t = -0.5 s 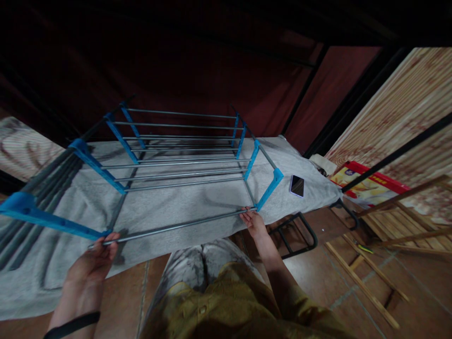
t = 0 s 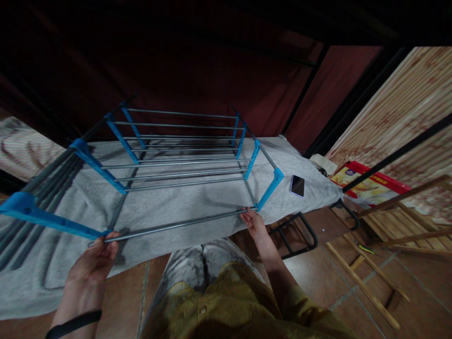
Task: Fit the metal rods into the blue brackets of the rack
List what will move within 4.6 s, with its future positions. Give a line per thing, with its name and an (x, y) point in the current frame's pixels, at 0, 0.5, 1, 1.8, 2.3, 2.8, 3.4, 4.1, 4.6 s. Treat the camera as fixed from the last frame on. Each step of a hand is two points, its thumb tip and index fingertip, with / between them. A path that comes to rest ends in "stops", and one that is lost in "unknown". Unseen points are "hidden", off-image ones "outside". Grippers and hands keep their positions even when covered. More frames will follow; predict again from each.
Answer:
right hand: (246, 209)/(249, 210) (250, 213)/(251, 214) (258, 214)/(258, 207) (258, 215)/(258, 207) (247, 226)/(249, 219) (187, 233)/(178, 225) (180, 230)/(166, 228) stops

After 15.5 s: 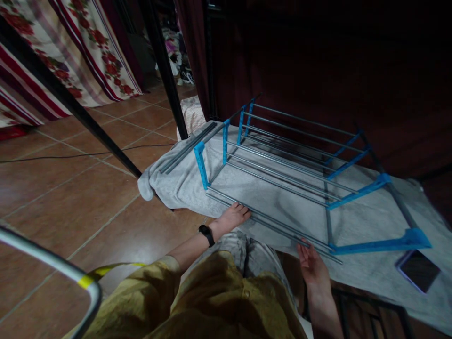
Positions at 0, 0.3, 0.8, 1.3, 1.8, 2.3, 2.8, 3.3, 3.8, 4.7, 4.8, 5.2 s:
grey metal rod: (266, 224) (266, 223) (271, 218) (267, 201) (263, 192) (265, 193) (266, 192) (268, 192) (266, 192) stops
left hand: (245, 217)/(248, 216) (244, 216)/(246, 216) (243, 207)/(248, 206) (238, 189)/(244, 191) (239, 184)/(242, 184) (242, 185)/(243, 185) (241, 184)/(246, 185) (244, 185)/(249, 185) (242, 186)/(248, 185) (237, 184)/(239, 185) (235, 183)/(237, 184) (235, 181)/(237, 180)
right hand: (310, 245)/(310, 245) (311, 245)/(310, 246) (320, 245)/(320, 245) (309, 224)/(308, 225) (306, 208)/(308, 210) (309, 209)/(307, 209) (310, 207)/(307, 208) (312, 204)/(306, 205) (310, 206)/(305, 207) stops

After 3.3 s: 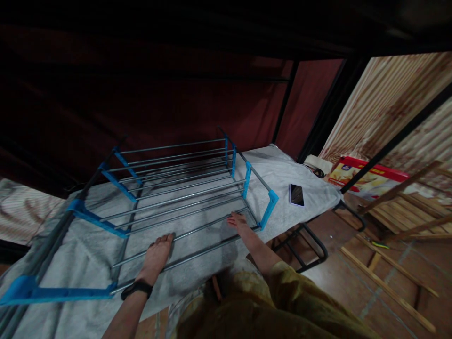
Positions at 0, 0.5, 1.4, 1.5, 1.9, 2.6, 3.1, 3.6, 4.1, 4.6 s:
grey metal rod: (194, 231) (193, 232) (191, 233) (191, 235) (191, 231) (199, 229) (198, 229) (203, 228) stops
left hand: (165, 246)/(173, 239) (162, 250)/(171, 240) (156, 252)/(162, 248) (153, 253)/(158, 249) (151, 251)/(155, 246) (146, 255)/(155, 248) (134, 254)/(128, 249) (141, 249)/(133, 255) stops

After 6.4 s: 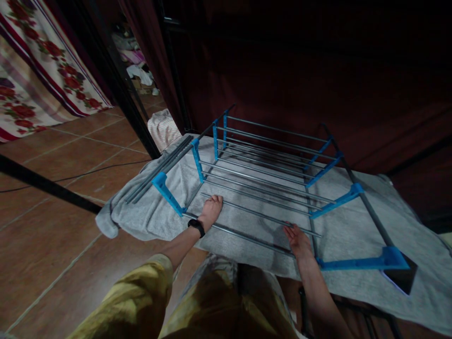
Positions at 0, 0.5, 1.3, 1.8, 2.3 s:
grey metal rod: (257, 214) (257, 213) (251, 209) stops
right hand: (293, 226)/(293, 225) (293, 225)/(294, 225) (294, 224)/(295, 225) (297, 219)/(299, 222) (298, 217)/(295, 220)

